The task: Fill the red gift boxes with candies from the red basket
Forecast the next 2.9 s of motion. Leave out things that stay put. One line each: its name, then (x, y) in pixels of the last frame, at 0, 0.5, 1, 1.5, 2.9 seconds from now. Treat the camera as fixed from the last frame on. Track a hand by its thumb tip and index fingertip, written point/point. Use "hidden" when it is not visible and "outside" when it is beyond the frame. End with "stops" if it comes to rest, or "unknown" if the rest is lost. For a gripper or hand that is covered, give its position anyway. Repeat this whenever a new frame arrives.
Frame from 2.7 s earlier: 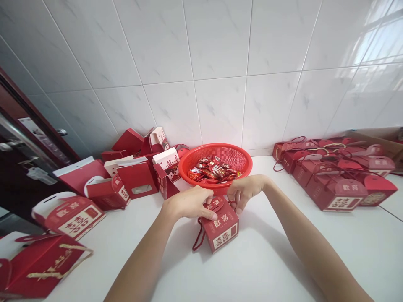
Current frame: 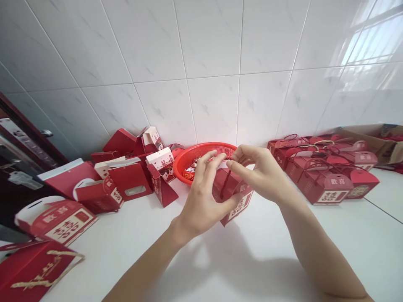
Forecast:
red gift box with red cord handles: (233, 195) (240, 195) (262, 228) (321, 223) hidden
left hand: (242, 192)/(228, 154) (238, 190)/(229, 165) (251, 206)/(255, 197) (247, 240)/(249, 221) (243, 243)/(252, 238)
right hand: (228, 163)/(233, 169) (231, 166)/(235, 169) (252, 197)/(256, 199) (358, 179)/(366, 180) unknown

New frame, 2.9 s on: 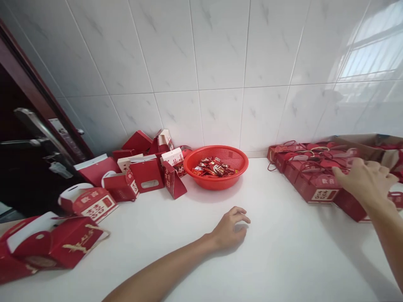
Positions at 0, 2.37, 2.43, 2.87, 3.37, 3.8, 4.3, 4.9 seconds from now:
red gift box with gold rope handles: (68, 241) (148, 199) (161, 198) (212, 203) (219, 207) (220, 210) (218, 208) (221, 209)
left hand: (244, 230)/(252, 226) (144, 178)/(126, 189) (157, 178)/(136, 192) (210, 183)/(203, 197) (204, 197)/(209, 188) (200, 201)/(213, 194) (208, 207)/(205, 189) (208, 207)/(205, 191)

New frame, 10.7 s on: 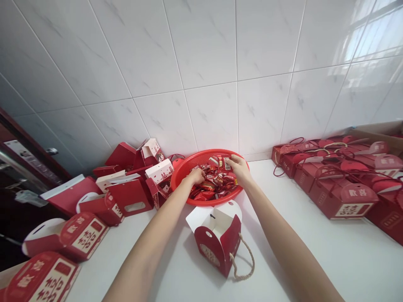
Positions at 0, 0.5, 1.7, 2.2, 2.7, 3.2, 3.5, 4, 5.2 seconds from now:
red gift box with gold rope handles: (217, 240) (217, 240) (217, 240) (217, 240) (217, 240) (220, 239) (222, 242) (224, 247) (225, 248)
handful of red-wrapped candies: (222, 163) (222, 163) (223, 164) (223, 164) (225, 161) (221, 166) (209, 194) (207, 222) (220, 267)
left hand: (207, 175)/(206, 173) (203, 178)/(210, 171) (216, 172)/(215, 170) (214, 172)/(213, 172) (202, 184)/(200, 177) (201, 219)/(202, 232) (199, 232)/(199, 213) (201, 235)/(199, 211) (202, 236)/(201, 213)
right hand: (223, 157)/(224, 161) (223, 158)/(225, 162) (224, 159)/(226, 163) (224, 159)/(226, 162) (228, 156)/(227, 159) (224, 159)/(225, 161) (215, 185)/(216, 190) (208, 212)/(210, 222) (217, 218)/(210, 221)

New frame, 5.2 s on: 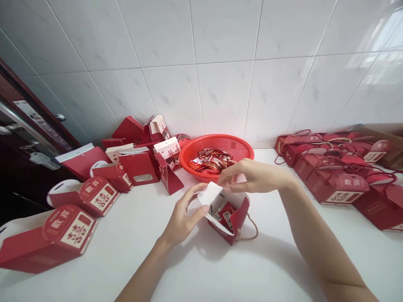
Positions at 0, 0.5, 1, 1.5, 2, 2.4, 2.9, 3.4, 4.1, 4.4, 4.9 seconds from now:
red gift box with gold rope handles: (226, 215) (229, 216) (233, 220) (231, 222) (224, 211) (224, 215) (224, 216) (223, 216) (238, 261) outside (361, 258)
left hand: (207, 204)/(206, 186) (212, 210)/(209, 187) (222, 217)/(227, 211) (224, 219)/(228, 206) (215, 204)/(216, 194) (215, 203)/(214, 191) (214, 203)/(214, 194) (214, 203)/(215, 194) (198, 168)/(209, 160) (256, 177)/(266, 158) (225, 204)/(229, 194)
right hand: (224, 188)/(217, 190) (236, 203)/(231, 186) (247, 201)/(239, 200) (245, 204)/(235, 197) (242, 205)/(239, 195) (250, 201)/(246, 192) (239, 214)/(230, 205) (238, 212)/(230, 204) (239, 176)/(238, 168) (232, 182)/(230, 167) (344, 182)/(346, 176)

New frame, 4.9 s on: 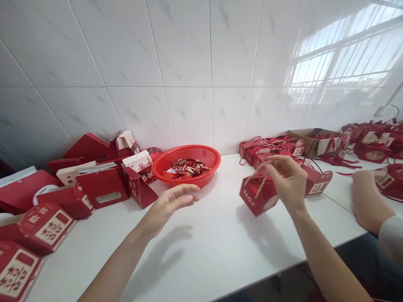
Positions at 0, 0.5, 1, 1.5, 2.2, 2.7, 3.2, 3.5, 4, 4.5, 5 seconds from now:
red gift box with gold rope handles: (259, 193) (289, 183) (286, 182) (290, 184) stops
red gift box with arched flaps and double-happiness label: (14, 273) (14, 273) (14, 273) (14, 273) (14, 273) (69, 267) (106, 263) (190, 212) (196, 210) (195, 213) (194, 214)
left hand: (195, 195)/(199, 190) (181, 201)/(184, 200) (179, 204)/(182, 204) (181, 207)/(184, 208) (170, 205)/(173, 206) unknown
right hand: (266, 164)/(268, 160) (302, 162)/(302, 161) (289, 171)/(296, 166) (253, 186)/(250, 178) (240, 186)/(238, 181) (208, 225)/(201, 225) (207, 222)/(200, 221) (203, 208)/(192, 200) (206, 187)/(206, 188) (206, 186)/(206, 190) (196, 153)/(196, 155)

